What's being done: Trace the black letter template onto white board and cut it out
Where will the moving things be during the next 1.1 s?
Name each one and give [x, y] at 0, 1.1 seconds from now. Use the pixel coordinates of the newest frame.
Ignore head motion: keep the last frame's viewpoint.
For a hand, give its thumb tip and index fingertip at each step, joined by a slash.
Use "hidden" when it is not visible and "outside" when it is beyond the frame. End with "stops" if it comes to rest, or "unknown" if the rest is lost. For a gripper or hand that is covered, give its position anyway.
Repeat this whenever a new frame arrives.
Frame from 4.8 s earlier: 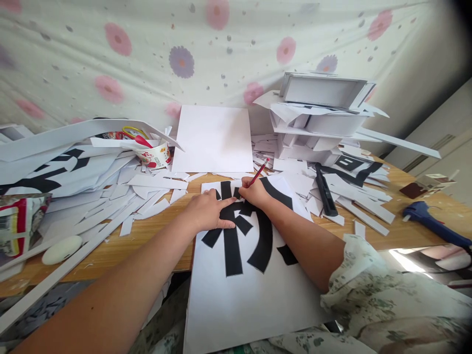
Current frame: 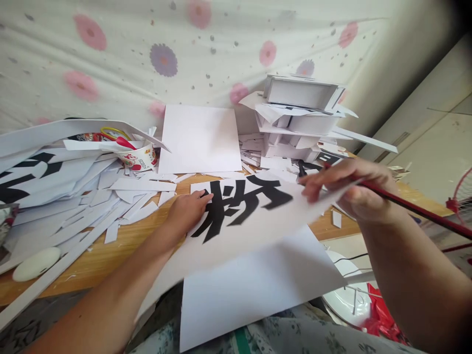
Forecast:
paper template with black character: [240, 216] [247, 232]
red and black pencil: [395, 199] [298, 241]
white foam board: [254, 270] [257, 254]
right hand: [339, 192]/[320, 183] [291, 222]/[293, 218]

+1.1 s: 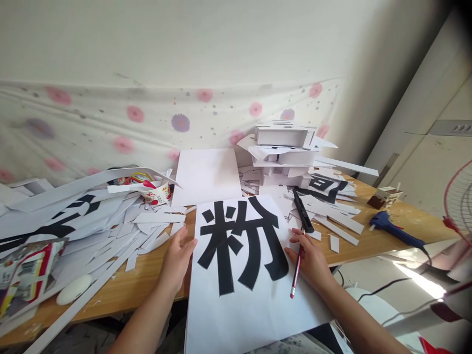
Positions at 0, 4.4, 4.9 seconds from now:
paper template with black character: [247, 258] [281, 116] [281, 120]
white foam board: [251, 275] [231, 240] [231, 238]
left hand: [198, 236]/[190, 225] [187, 244]/[188, 239] unknown
right hand: [288, 247]/[291, 244] [306, 118]/[300, 116] [312, 131]/[307, 126]

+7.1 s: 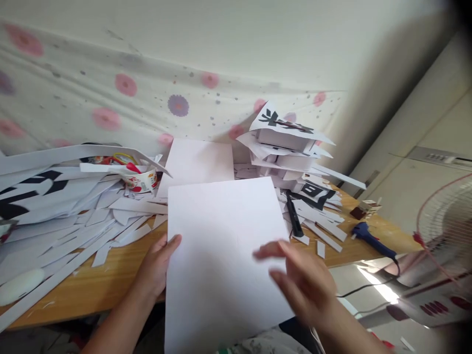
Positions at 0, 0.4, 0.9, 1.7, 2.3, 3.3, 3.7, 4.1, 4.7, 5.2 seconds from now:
white foam board: [225, 258] [225, 250] [240, 250] [243, 241] [247, 229] [245, 218] stops
black utility knife: [294, 214] [292, 209] [308, 202] [264, 203] hidden [236, 213] [236, 215] stops
left hand: [186, 235]/[187, 229] [188, 230]/[186, 226] [194, 226]/[194, 228] [212, 191]/[209, 206] [213, 202]/[220, 202] [211, 201]/[221, 208] [211, 200]/[219, 211] [211, 200]/[215, 216] [211, 201]/[218, 212] [212, 201]/[219, 211]
right hand: [279, 271]/[265, 255] [291, 222]/[293, 210] [315, 205]/[307, 189] [254, 202]/[253, 192] unknown

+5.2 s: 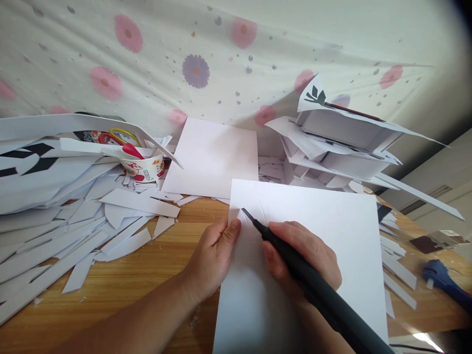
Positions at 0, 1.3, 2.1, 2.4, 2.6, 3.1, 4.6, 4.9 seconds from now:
white foam board: [302, 265] [302, 266] [302, 268] [301, 268] [302, 269] [303, 273] [311, 275] [311, 272]
black utility knife: [315, 286] [307, 290] [307, 296] [309, 301] [310, 305] [315, 313] [394, 271] [379, 251]
left hand: [241, 219]/[248, 231] [242, 220]/[244, 239] [243, 218]/[240, 242] [241, 217]/[234, 243] [240, 218]/[232, 243] [240, 217]/[238, 238] [256, 237]/[259, 223] [259, 238]/[263, 238]
right hand: [268, 241]/[267, 229] [268, 243]/[266, 233] [272, 249]/[272, 240] unknown

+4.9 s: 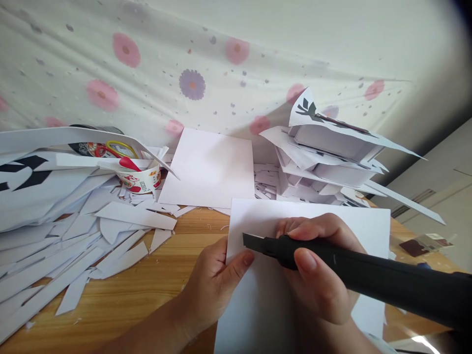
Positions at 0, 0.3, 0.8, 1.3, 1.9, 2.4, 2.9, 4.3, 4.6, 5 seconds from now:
white foam board: [304, 287] [304, 287] [303, 285] [302, 284] [304, 285] [302, 283] [303, 284] hidden [292, 301] [290, 292]
black utility knife: [358, 272] [356, 270] [359, 257] [361, 254] [362, 244] [366, 238] [378, 238] [421, 279] [410, 282] [370, 276]
left hand: [255, 254]/[259, 252] [254, 253]/[260, 248] [252, 254]/[260, 248] [253, 252]/[259, 251] [254, 257]/[251, 271] [254, 258]/[254, 272] [253, 260]/[262, 259] unknown
right hand: [301, 249]/[299, 241] [291, 248]/[295, 241] [295, 241]/[296, 236] [297, 240]/[298, 235] [299, 233]/[298, 231] [307, 229]/[309, 228] [317, 227]/[316, 231] [372, 264]/[349, 220] [343, 264]/[334, 218] [310, 244]/[320, 203]

